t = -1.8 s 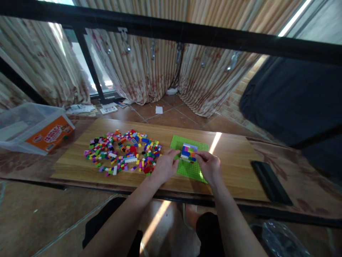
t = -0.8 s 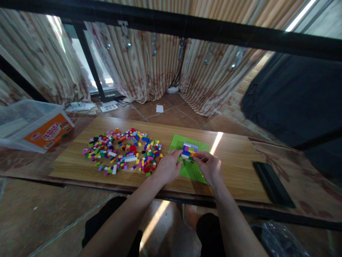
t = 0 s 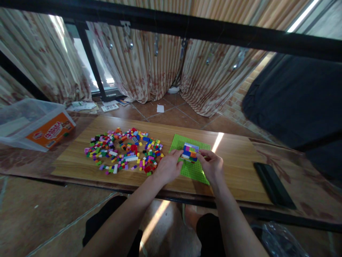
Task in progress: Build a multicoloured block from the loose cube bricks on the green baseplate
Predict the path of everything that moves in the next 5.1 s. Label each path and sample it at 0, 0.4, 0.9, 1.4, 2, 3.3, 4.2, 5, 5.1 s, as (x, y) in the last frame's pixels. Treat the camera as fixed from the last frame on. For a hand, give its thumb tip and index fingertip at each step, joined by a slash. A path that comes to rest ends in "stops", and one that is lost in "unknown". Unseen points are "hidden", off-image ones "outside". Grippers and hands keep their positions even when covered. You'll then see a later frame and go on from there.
left hand: (181, 162)/(184, 152) (181, 162)/(184, 153) (181, 163)/(185, 153) (180, 165)/(184, 154) (183, 166)/(184, 152) (136, 145)/(138, 142) (146, 149)/(150, 142) (159, 155)/(164, 149) (160, 155)/(165, 150)
right hand: (196, 153)/(198, 152) (196, 150)/(200, 149) (192, 152)/(195, 149) (203, 148)/(200, 151) (204, 144)/(198, 150) (151, 166)/(149, 161) (157, 159)/(154, 158) (163, 150)/(162, 152) (162, 151)/(162, 153)

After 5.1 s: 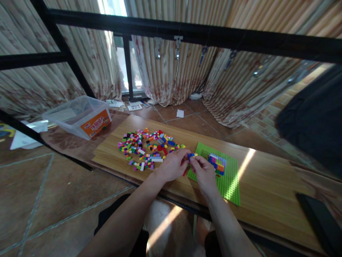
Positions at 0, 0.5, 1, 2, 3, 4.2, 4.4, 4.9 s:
left hand: (187, 161)/(192, 156) (192, 162)/(194, 152) (189, 154)/(191, 154) (193, 157)/(189, 159) (191, 155)/(189, 156) (192, 158)/(189, 158) (191, 160)/(188, 159) (189, 160)/(189, 163)

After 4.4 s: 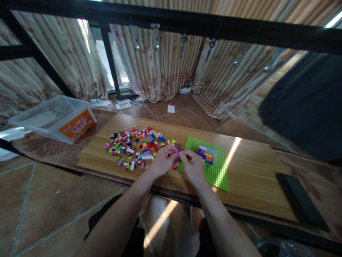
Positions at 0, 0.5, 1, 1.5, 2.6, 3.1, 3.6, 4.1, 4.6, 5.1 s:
small blue brick: (179, 152) (179, 154) (178, 155) (199, 152) (218, 158) (214, 160) stops
left hand: (180, 154)/(178, 154) (178, 154)/(179, 157) (173, 152)/(174, 155) (164, 148)/(168, 146) (191, 160)/(196, 157) (189, 159)/(193, 157) (189, 158)/(193, 157) (190, 158)/(193, 157) (192, 162)/(196, 159) (181, 149)/(184, 146)
right hand: (179, 153)/(177, 157) (179, 156)/(176, 159) (179, 157)/(177, 159) (197, 156)/(198, 155) (213, 159)/(215, 157) (215, 160)/(213, 157) (216, 158)/(214, 156) (213, 157)/(214, 158) (211, 157)/(213, 159) (221, 151)/(219, 156)

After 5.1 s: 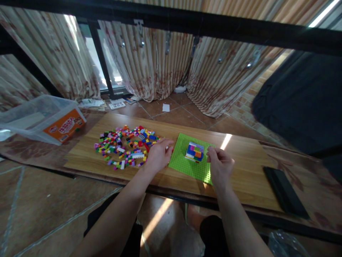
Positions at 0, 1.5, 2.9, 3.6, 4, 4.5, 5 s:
long red brick: hidden (165, 161) (196, 156) stops
left hand: (171, 147)/(175, 144) (152, 140)/(155, 138) (191, 156)/(193, 157) (191, 153)/(189, 148) (190, 152)/(189, 148) (178, 140)/(178, 139) (153, 133)/(153, 131)
right hand: (210, 148)/(208, 153) (164, 162)/(161, 160) (201, 158)/(198, 158) (200, 156)/(203, 157) (198, 155)/(203, 157) (208, 152)/(210, 157) (175, 163)/(174, 164)

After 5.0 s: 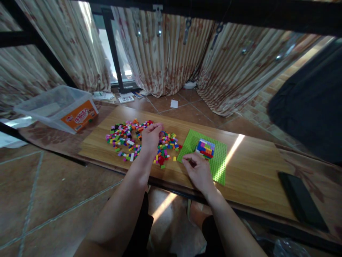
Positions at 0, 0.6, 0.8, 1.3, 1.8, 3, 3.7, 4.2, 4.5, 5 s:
small yellow brick: (175, 158) (180, 153) (194, 149) (197, 147) (203, 151) hidden hidden hidden hidden hidden
green baseplate with multicoloured block: (204, 156) (204, 156) (204, 156) (204, 156) (204, 156) (204, 156) (204, 156) (202, 154) (202, 158) (201, 163)
left hand: (163, 127)/(163, 126) (174, 136)/(175, 136) (183, 143)/(185, 144) (195, 149)/(199, 151) (198, 149)/(199, 150) (197, 150)/(198, 148) (199, 147)/(197, 148) (200, 151)/(197, 147) (201, 154)/(197, 149) (202, 157)/(200, 147)
right hand: (184, 159)/(183, 160) (180, 156)/(179, 153) (194, 152)/(193, 148) (201, 151)/(195, 148) (207, 150)/(204, 146) (210, 148)/(211, 141) (211, 146)/(208, 142) (209, 147)/(208, 142) (207, 147)/(207, 144) (206, 148)/(203, 150)

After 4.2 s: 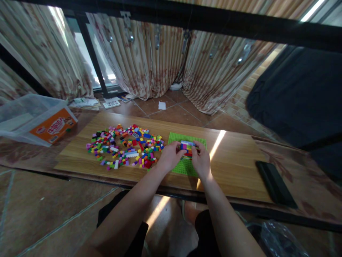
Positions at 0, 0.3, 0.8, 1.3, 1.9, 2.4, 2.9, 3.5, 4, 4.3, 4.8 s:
green baseplate with multicoloured block: (187, 153) (188, 157) (186, 162) stops
right hand: (193, 146)/(193, 142) (191, 146)/(192, 144) (190, 147)/(189, 149) stops

